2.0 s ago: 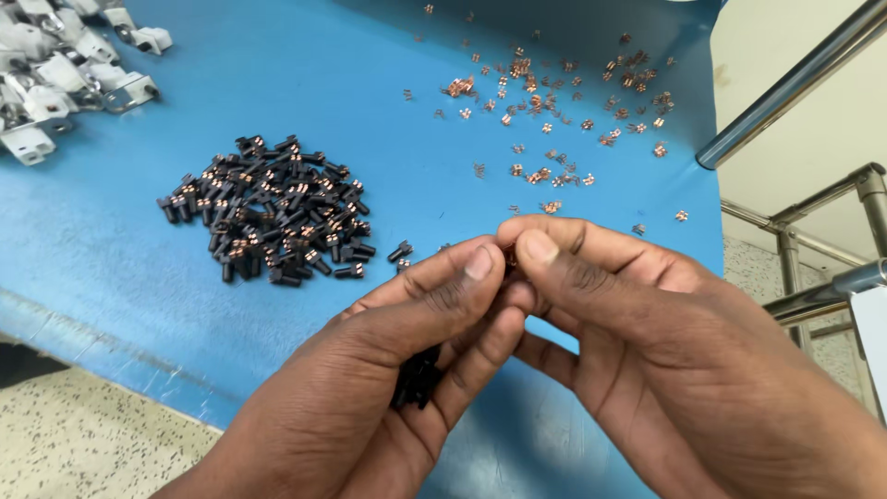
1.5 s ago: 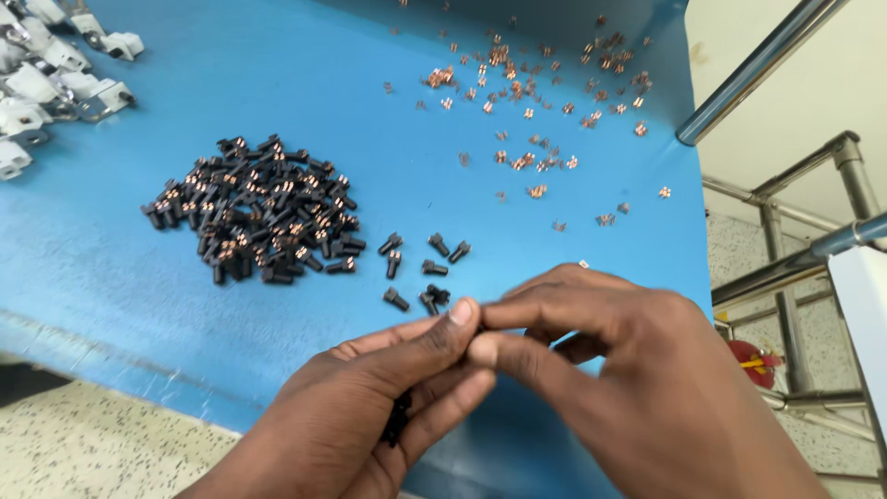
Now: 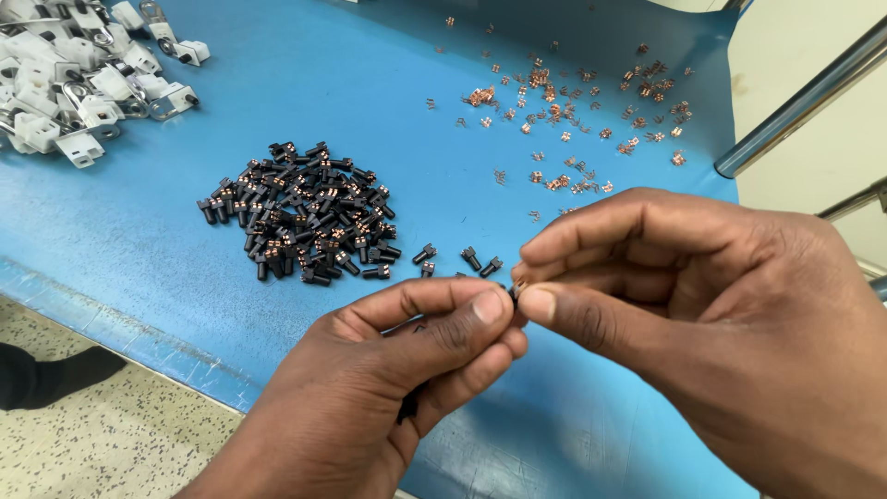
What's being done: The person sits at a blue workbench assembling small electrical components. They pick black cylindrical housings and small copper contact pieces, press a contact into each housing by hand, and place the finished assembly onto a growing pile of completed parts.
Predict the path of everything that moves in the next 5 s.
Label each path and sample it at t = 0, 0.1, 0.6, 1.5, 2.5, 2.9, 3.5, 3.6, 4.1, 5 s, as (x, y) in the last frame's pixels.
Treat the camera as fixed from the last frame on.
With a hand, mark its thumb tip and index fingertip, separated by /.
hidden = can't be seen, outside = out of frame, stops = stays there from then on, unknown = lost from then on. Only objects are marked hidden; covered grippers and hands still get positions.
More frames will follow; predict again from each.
first handful of black housings: (409, 405) (405, 410) (418, 392) (430, 350) (450, 368) (449, 399) (458, 341) (470, 339) (435, 342) (444, 370)
black cylindrical housing: hidden hidden hidden hidden hidden hidden hidden hidden (480, 264) (537, 270)
left hand: (480, 301)/(493, 310) (479, 311)/(491, 320) (469, 302)/(486, 305) (426, 264)/(440, 272) (467, 240)/(495, 271) (470, 241)/(493, 279) (457, 250)/(486, 280) (458, 258)/(485, 292) (449, 250)/(481, 280) (494, 262)/(529, 287)
right hand: (556, 302)/(545, 265) (551, 311)/(536, 276) (544, 314)/(532, 265) (605, 287)/(612, 278) (546, 253)/(499, 254) (514, 279)/(501, 254) (552, 224)/(563, 212) (531, 222)/(539, 210) (605, 229)/(575, 240) (565, 246)/(540, 257)

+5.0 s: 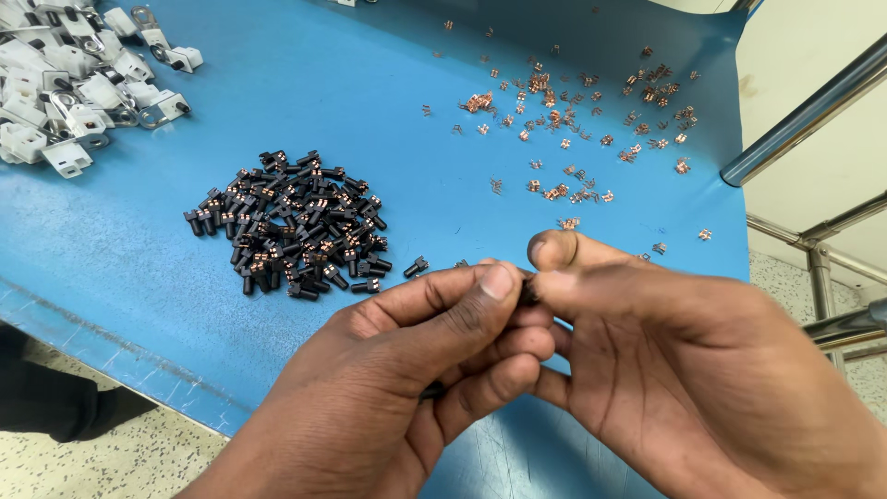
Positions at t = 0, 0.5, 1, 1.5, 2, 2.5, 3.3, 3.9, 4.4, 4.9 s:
first handful of black housings: (432, 391) (433, 418) (405, 389) (434, 368) (426, 399) (420, 396) hidden hidden hidden hidden
black cylindrical housing: (528, 290) (535, 314) (500, 336) stops
black cylindrical housing: hidden hidden hidden (475, 296) (515, 273) (518, 281) (515, 308) (513, 325) stops
black cylindrical housing: hidden hidden hidden hidden hidden hidden hidden hidden (453, 322) (514, 302)
small copper contact: hidden hidden hidden hidden hidden hidden hidden (507, 230) (504, 236) (549, 273)
left hand: (485, 278)/(522, 303) (454, 357)/(470, 347) (415, 318)/(428, 324) (444, 279)/(470, 308) (472, 281)/(501, 296) (481, 267)/(517, 284) (432, 337)/(433, 323) (452, 333)/(466, 319) (430, 303)/(451, 306) (469, 301)/(489, 313)
right hand: (557, 265)/(531, 275) (540, 317)/(537, 317) (499, 203)/(512, 195) (600, 293)/(591, 269) (539, 280)/(535, 257) (537, 285)/(524, 253) (531, 256)/(531, 249) (545, 286)/(546, 283) (499, 240)/(508, 235) (591, 289)/(571, 259)

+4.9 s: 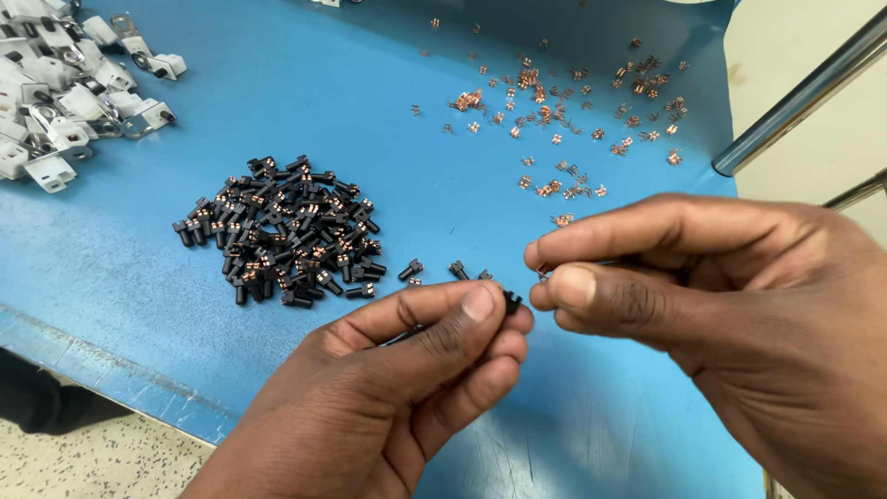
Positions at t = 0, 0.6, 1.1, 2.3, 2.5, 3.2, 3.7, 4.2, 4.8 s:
black cylindrical housing: (510, 301) (513, 351) (497, 295) (497, 295) (497, 295) (497, 295) (497, 295) (497, 295) (471, 289)
black cylindrical housing: hidden hidden hidden hidden (462, 294) (487, 307) (490, 319) (558, 286) hidden
black housing with copper contact: (480, 282) (480, 282) (480, 282) (480, 282) (480, 282) (480, 282) (480, 282) (480, 282) (447, 279)
small copper contact: hidden hidden hidden (496, 285) (525, 281) (515, 303) hidden hidden hidden
left hand: (464, 303)/(485, 313) (464, 336)/(479, 365) (377, 355)/(385, 335) (427, 279)/(434, 307) (488, 293)/(459, 305) (506, 334)/(481, 297) (499, 349)/(470, 295) (458, 386)/(469, 335) (460, 360)/(456, 335)
right hand: (586, 287)/(565, 257) (525, 320)/(523, 286) (530, 181)/(539, 169) (543, 270)/(509, 285) (562, 264)/(523, 278) (561, 289)/(524, 294) (528, 310)/(515, 307) (563, 306)/(557, 292) (500, 299)/(477, 258)

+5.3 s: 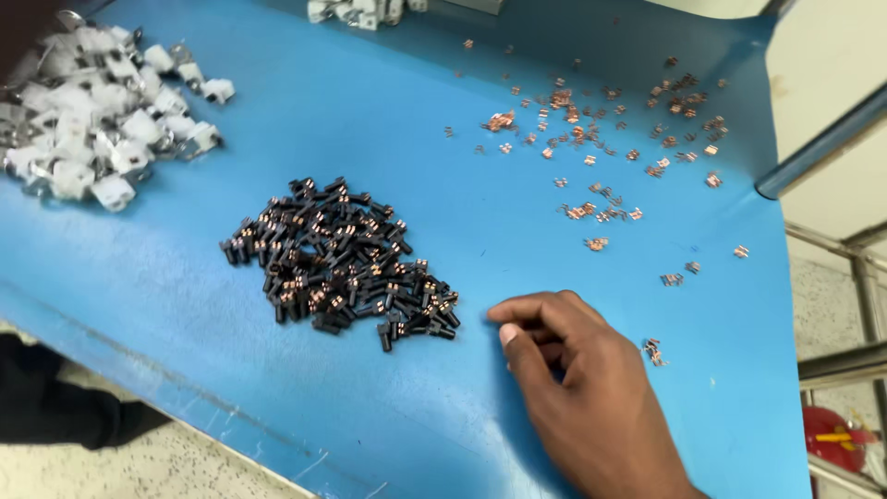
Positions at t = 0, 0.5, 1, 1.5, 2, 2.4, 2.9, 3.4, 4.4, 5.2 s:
second handful of black housings: hidden hidden hidden (485, 320) (490, 360) (466, 399) (435, 448) (416, 453) (405, 445) (439, 441)
black cylindrical housing: hidden hidden hidden hidden hidden hidden (518, 364) (497, 347) (491, 347) (519, 333)
left hand: (388, 186)/(378, 159) (410, 200)/(397, 184) (421, 180)/(408, 177) (443, 248)/(505, 230) (481, 257)/(539, 267) (552, 340)/(552, 363) (474, 349)/(494, 368) (461, 353)/(472, 360) (454, 352)/(466, 359) (489, 329)/(504, 348)
right hand: (508, 334)/(495, 320) (492, 345)/(479, 336) (492, 350)/(476, 338) (620, 338)/(598, 328) (554, 366)/(528, 296) (584, 397)/(577, 324) (681, 318)/(669, 286) (649, 359)/(654, 324) (605, 346)/(608, 306) (593, 357)/(600, 344)

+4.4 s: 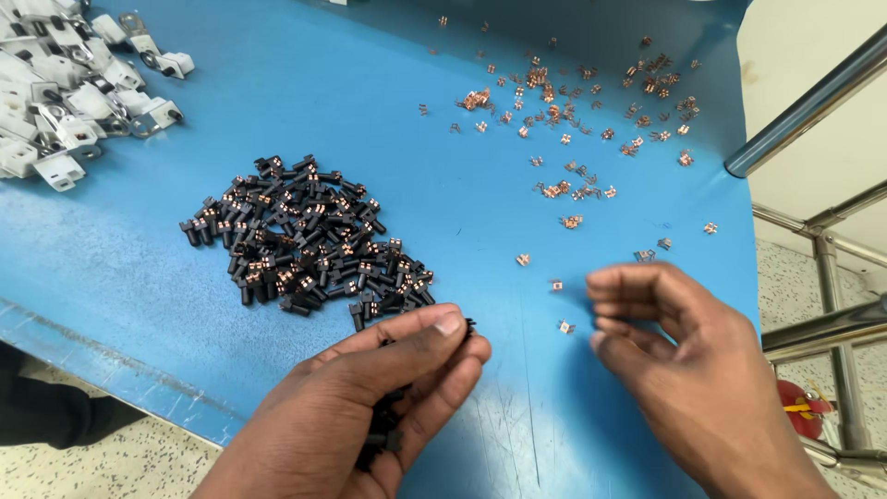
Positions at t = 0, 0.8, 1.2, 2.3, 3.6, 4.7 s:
second handful of black housings: (381, 427) (416, 422) (424, 415) (425, 423) (439, 401) outside
black cylindrical housing: (468, 327) (496, 312) (513, 305) (517, 303) hidden (466, 334)
black cylindrical housing: hidden hidden hidden hidden (497, 309) (488, 361)
left hand: (430, 333)/(443, 340) (465, 308)/(481, 328) (473, 317)/(484, 331) (481, 327)/(494, 318) (465, 294)/(492, 315) (444, 470)/(482, 456)
right hand: (580, 324)/(584, 285) (569, 335)/(576, 322) (570, 328)/(575, 330) (548, 305)/(530, 305) (611, 310)/(585, 294) (533, 307)/(527, 302)

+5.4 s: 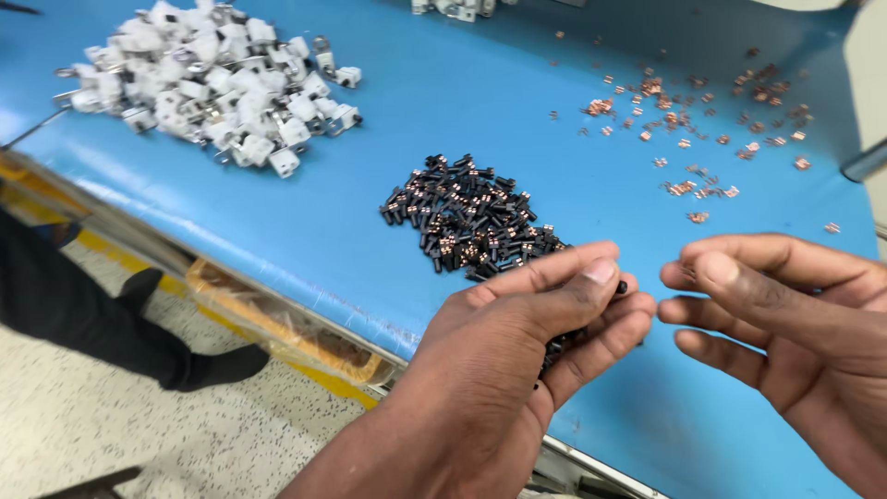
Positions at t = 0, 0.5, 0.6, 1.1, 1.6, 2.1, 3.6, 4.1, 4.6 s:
second handful of black housings: (557, 349) (581, 361) (575, 382) (618, 380) (594, 435) (588, 402) (607, 407) (569, 407) (538, 413)
black cylindrical housing: (619, 287) (623, 329) (623, 336) (699, 319) (667, 352) hidden (609, 252) stops
small copper contact: (689, 272) (693, 285) (693, 283) (696, 276) (668, 337) hidden hidden hidden hidden
left hand: (605, 255)/(625, 265) (611, 308)/(614, 310) (606, 320)/(615, 317) (649, 303)/(663, 314) (636, 360)/(659, 379) (595, 327)/(613, 349) (585, 321)/(620, 350) (594, 332)/(599, 346) (585, 346)/(591, 341)
right hand: (731, 262)/(694, 264) (718, 275)/(689, 279) (712, 284)/(685, 287) (719, 272)/(687, 272) (703, 332)/(682, 335) (633, 319)/(628, 312) (700, 319)/(691, 311) (726, 237)/(724, 231) (716, 274)/(713, 248)

